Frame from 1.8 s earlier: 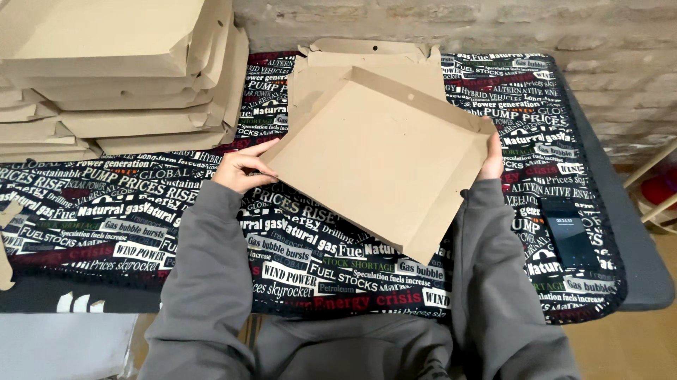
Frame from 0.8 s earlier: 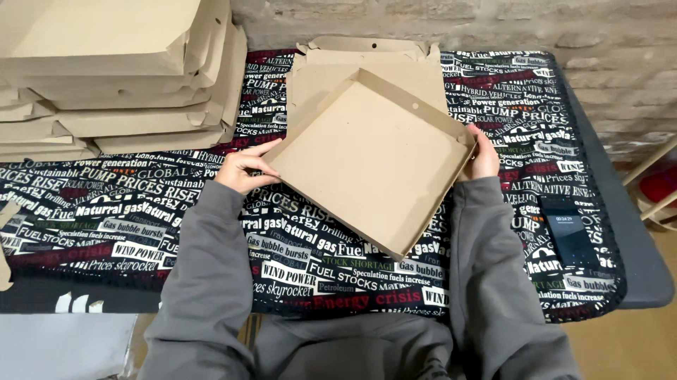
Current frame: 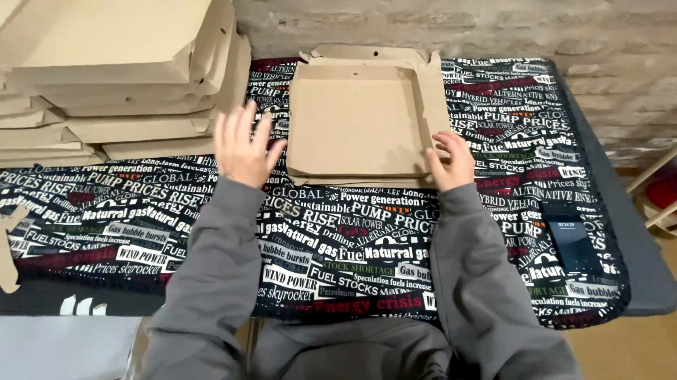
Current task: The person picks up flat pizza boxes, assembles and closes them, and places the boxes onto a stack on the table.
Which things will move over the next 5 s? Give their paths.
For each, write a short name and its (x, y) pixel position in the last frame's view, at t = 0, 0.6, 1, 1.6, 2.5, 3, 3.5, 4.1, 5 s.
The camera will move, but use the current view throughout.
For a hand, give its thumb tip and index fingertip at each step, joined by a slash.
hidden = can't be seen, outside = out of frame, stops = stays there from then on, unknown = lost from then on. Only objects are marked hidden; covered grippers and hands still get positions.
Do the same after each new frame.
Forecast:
cardboard pizza box lid: (111, 37) (113, 35) (361, 43) (370, 88) (366, 117) (361, 117) (365, 96) (322, 159) (326, 173)
left hand: (287, 138)/(269, 113) (196, 44)/outside (296, 81)/(222, 12) (320, 146)/(289, 132) (314, 157)/(291, 154) (307, 155)/(281, 148) (309, 158)/(282, 132) (219, 130)/(219, 117) (209, 138)/(216, 133)
right hand: (429, 150)/(434, 135) (432, 147)/(433, 138) (467, 145)/(466, 114) (444, 139)/(447, 140) (429, 148)/(432, 156) (419, 152)/(427, 156) (438, 141)/(443, 145) (410, 160)/(404, 155) (411, 158)/(407, 156)

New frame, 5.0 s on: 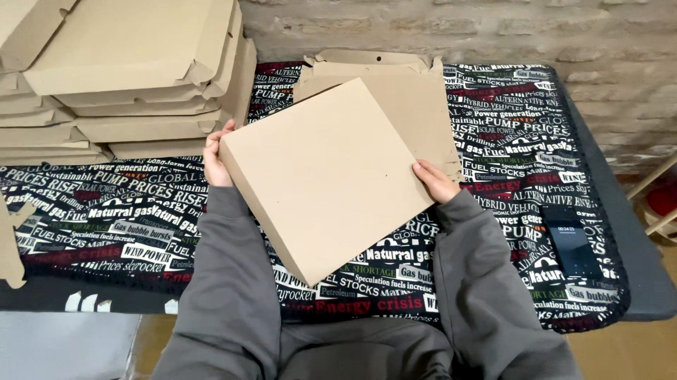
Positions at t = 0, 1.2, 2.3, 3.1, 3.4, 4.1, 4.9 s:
cardboard pizza box lid: (330, 177) (337, 189) (338, 166) (331, 170) (284, 120) (134, 21) (111, 27)
left hand: (216, 141)/(223, 137) (238, 153)/(252, 157) (232, 139)/(236, 127) (219, 126)/(224, 110) (142, 56)/(161, 69) (149, 91)/(104, 61) (167, 56)/(136, 41)
right hand: (414, 163)/(410, 162) (417, 165)/(412, 161) (412, 162)/(410, 154) (419, 166)/(411, 142) (399, 125)/(393, 100) (210, 27)/(236, 18) (322, 140)/(320, 128)

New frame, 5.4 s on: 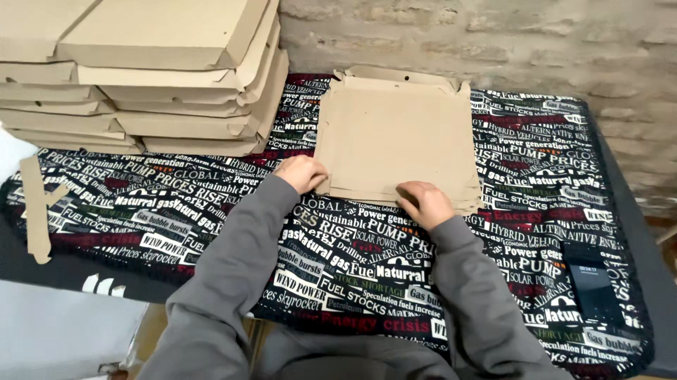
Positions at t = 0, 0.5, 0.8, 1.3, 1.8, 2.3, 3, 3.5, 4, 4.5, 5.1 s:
cardboard pizza box lid: (397, 139) (400, 144) (399, 147) (401, 149) (395, 145) (382, 143) (363, 150) (364, 152) (364, 151) (367, 149) (405, 148)
left hand: (324, 179)/(325, 178) (330, 188)/(330, 184) (336, 199)/(337, 193) (347, 198)/(349, 194) (333, 186)/(329, 181) (299, 172)/(298, 159) (380, 228)/(374, 223) (383, 235)/(371, 233) (381, 224)/(372, 207) (379, 221)/(371, 218) (388, 246)/(383, 240)
right hand: (398, 200)/(396, 186) (411, 190)/(411, 186) (414, 192)/(414, 190) (401, 199)/(401, 195) (419, 186)/(425, 170) (449, 176)/(454, 150) (391, 208)/(399, 198) (393, 207)/(403, 200) (386, 215)/(392, 204) (424, 182)/(433, 182) (513, 167)/(521, 155)

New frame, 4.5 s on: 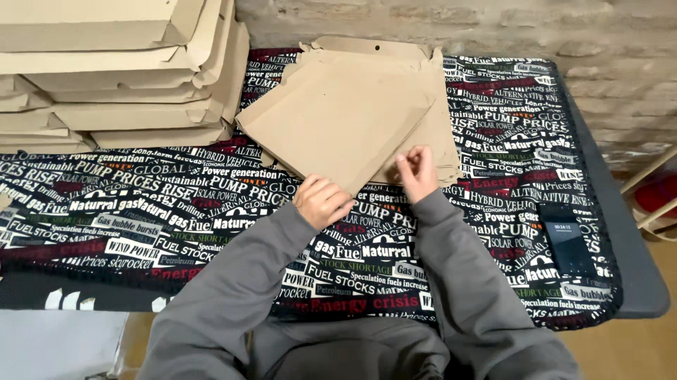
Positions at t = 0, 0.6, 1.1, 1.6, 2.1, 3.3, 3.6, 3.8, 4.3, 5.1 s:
cardboard pizza box lid: (336, 127) (376, 123) (367, 108) outside (94, 0) stops
cardboard pizza box tray: (436, 132) (436, 132) (436, 132) (436, 132) (436, 132) (369, 114) (370, 115) (368, 116) (370, 114) (362, 107)
left hand: (356, 200)/(348, 198) (367, 225)/(361, 220) (360, 213)/(355, 207) (272, 70)/(260, 75) (235, 94)/(241, 67) (287, 165)/(286, 163) (293, 165)/(291, 164) (292, 165)/(291, 165) (296, 164)/(299, 159) (275, 158)/(271, 154)
right hand: (398, 157)/(408, 155) (485, 133)/(492, 120) (506, 139)/(487, 123) (431, 142)/(433, 132) (388, 182)/(390, 157) (411, 155)/(410, 152) (409, 156)/(410, 154) (408, 157)/(409, 154) (405, 160)/(404, 156) (431, 141)/(431, 132)

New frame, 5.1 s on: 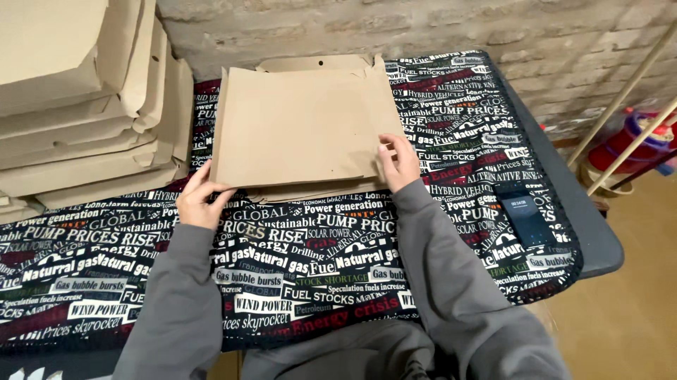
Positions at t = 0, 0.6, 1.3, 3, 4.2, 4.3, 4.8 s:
cardboard pizza box lid: (58, 44) (58, 44) (58, 44) hidden (330, 118) stops
cardboard pizza box tray: (301, 127) (305, 125) (310, 129) (317, 142) (248, 130) stops
right hand: (380, 145)/(379, 137) (384, 147)/(386, 138) (385, 142)/(386, 134) (385, 157)/(392, 139) (390, 145)/(396, 145) stops

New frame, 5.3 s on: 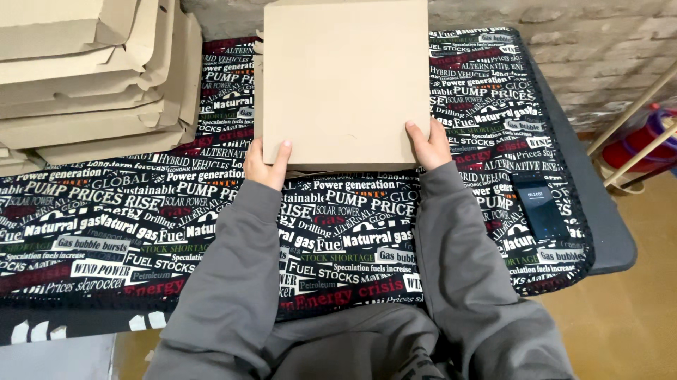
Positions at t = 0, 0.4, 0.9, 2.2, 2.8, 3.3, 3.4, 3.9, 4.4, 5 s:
cardboard pizza box lid: (345, 82) (348, 98) (350, 94) (337, 110) (316, 75) (329, 70) (326, 66) (310, 61) (313, 63) (341, 92)
cardboard pizza box tray: (262, 95) (262, 95) (262, 95) (261, 117) (340, 96) (415, 76) (431, 71) (434, 58) (374, 24) outside
left hand: (293, 149)/(273, 143) (310, 183)/(291, 141) (282, 144)/(283, 161) (302, 149)/(278, 149) (261, 148)/(244, 118) (257, 135)/(248, 116) (256, 131)/(252, 119) (229, 140)/(240, 132) (226, 132)/(240, 123) (238, 133)/(241, 117)
right hand: (406, 123)/(419, 119) (410, 126)/(417, 128) (412, 124)/(420, 125) (402, 129)/(415, 124) (412, 119)/(419, 102) (436, 113)/(421, 94) (439, 113)/(419, 96) (433, 115)/(428, 96) (411, 127)/(416, 93) (452, 123)/(423, 108)

